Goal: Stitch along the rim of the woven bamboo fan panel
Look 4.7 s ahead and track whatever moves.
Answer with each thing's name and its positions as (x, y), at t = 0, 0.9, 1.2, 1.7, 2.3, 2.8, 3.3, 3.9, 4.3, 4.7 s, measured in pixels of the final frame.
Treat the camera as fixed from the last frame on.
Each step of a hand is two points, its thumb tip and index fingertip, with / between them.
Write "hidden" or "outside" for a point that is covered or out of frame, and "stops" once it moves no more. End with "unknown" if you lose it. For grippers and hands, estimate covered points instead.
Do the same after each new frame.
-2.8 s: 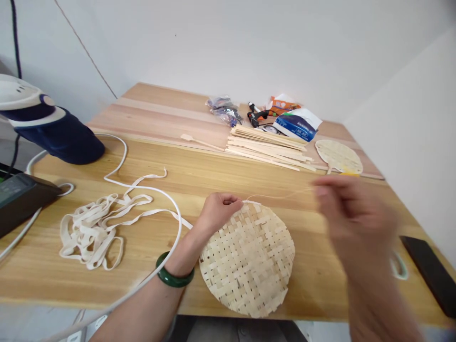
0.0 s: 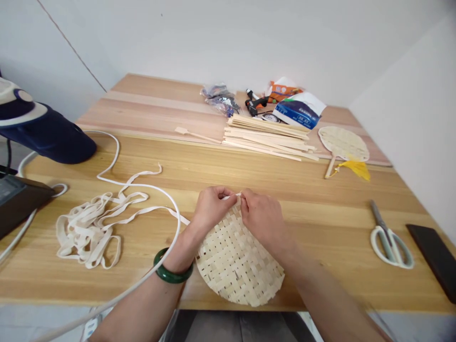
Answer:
round woven bamboo fan panel: (239, 253) (242, 250) (241, 249) (241, 249) (239, 254) (241, 251) (245, 248) (245, 250) (247, 248) (257, 258)
sewing needle with thread: hidden (251, 197) (247, 195) (246, 197) hidden hidden (257, 193) (275, 184) (272, 184) (270, 184)
left hand: (236, 197)/(235, 202) (237, 195)/(238, 201) (237, 195)/(237, 201) (238, 195)/(237, 201) (235, 199)/(235, 204) (236, 197)/(237, 202) (240, 193)/(238, 200) (240, 195)/(238, 202) (241, 193)/(239, 200) (252, 198)/(252, 204)
right hand: (248, 202)/(244, 206) (256, 200)/(252, 203) (254, 199)/(247, 199) (253, 201)/(245, 199) (253, 204)/(246, 211) (250, 200)/(250, 208) (261, 195)/(253, 186) (286, 188)/(273, 186) (288, 234)/(286, 217) (252, 194)/(252, 198)

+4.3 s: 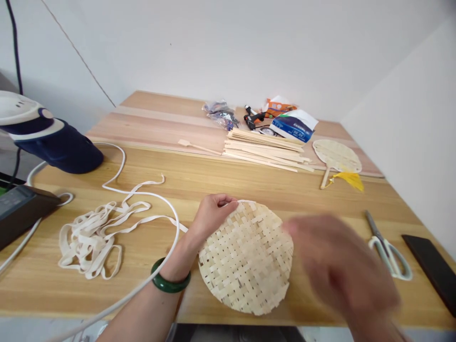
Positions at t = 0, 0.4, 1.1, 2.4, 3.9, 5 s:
round woven bamboo fan panel: (247, 257) (256, 267) (258, 273) (247, 272) stops
sewing needle with thread: (269, 195) (267, 195) (265, 195) (252, 212) stops
left hand: (240, 203)/(238, 210) (250, 208)/(250, 213) (250, 209)/(249, 215) (246, 211)/(245, 218) (244, 209)/(247, 217) (248, 211)/(246, 217)
right hand: (283, 242)/(280, 225) (251, 204)/(251, 207) (272, 182)/(274, 185) (253, 213)/(251, 217) (253, 213)/(252, 220) (252, 213)/(252, 221)

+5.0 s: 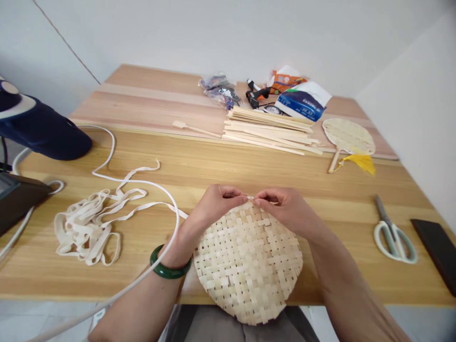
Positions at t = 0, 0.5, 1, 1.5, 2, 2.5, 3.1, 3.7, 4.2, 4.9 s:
round woven bamboo fan panel: (248, 260) (247, 261) (253, 263) (256, 263) (257, 267) (262, 269) (263, 266) (260, 261) stops
sewing needle with thread: (254, 199) (263, 197) (292, 176) hidden hidden hidden hidden hidden hidden hidden
right hand: (255, 200)/(255, 208) (265, 190)/(264, 195) (290, 177)/(289, 178) (260, 201)/(256, 204) (258, 200)/(255, 204) (254, 207)/(250, 201) (258, 203)/(259, 201) (319, 170)/(303, 182) (322, 172)/(313, 179) (322, 171)/(311, 179)

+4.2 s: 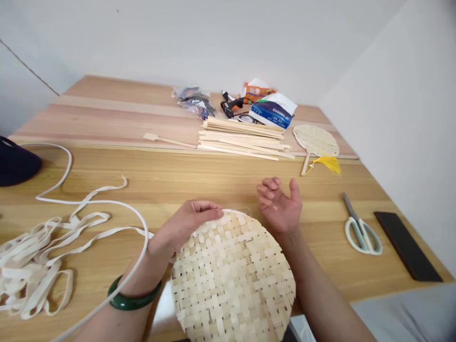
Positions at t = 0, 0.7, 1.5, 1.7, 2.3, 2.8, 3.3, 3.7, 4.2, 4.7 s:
round woven bamboo fan panel: (233, 279) (233, 281) (225, 280) (223, 280) (226, 271) stops
left hand: (226, 213)/(224, 217) (227, 214)/(224, 217) (221, 208)/(223, 210) stops
right hand: (291, 178)/(283, 185) (290, 177)/(281, 186) (224, 207)/(222, 210) (224, 211)/(221, 212) (260, 208)/(249, 177) (315, 172)/(280, 163) (312, 170)/(272, 161) (312, 182)/(270, 159) (310, 172)/(276, 158) (298, 177)/(274, 161)

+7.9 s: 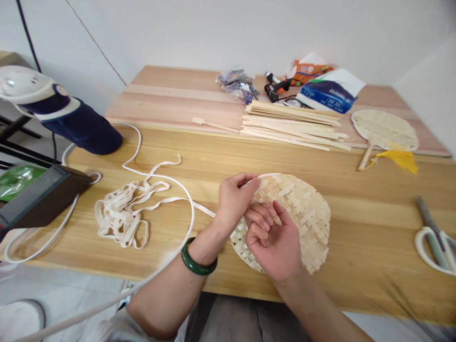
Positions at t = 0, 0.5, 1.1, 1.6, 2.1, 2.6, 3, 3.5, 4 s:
right hand: (270, 204)/(277, 218) (272, 202)/(270, 212) (278, 202)/(284, 222) (283, 201)/(289, 221) (282, 200)/(285, 217) (281, 199)/(284, 215) (282, 199)/(286, 218) (283, 198)/(288, 221) (288, 197)/(283, 204)

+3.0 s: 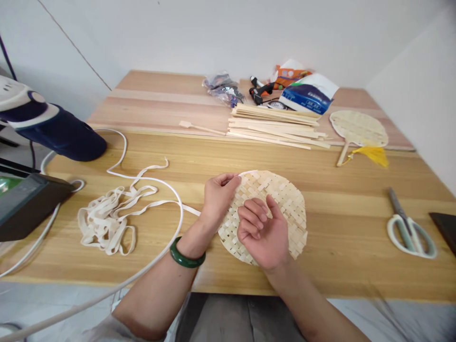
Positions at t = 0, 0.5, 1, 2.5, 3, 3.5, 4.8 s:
round woven bamboo fan panel: (264, 218) (263, 218) (263, 216) (264, 217) (264, 217) (263, 217) (265, 235)
left hand: (242, 177)/(243, 179) (242, 177)/(243, 180) (242, 177)/(243, 179) (242, 177)/(243, 180) (242, 177)/(243, 179) (242, 177)/(243, 179) (253, 182)/(254, 184)
right hand: (264, 197)/(268, 213) (265, 196)/(269, 216) (270, 194)/(263, 201) unknown

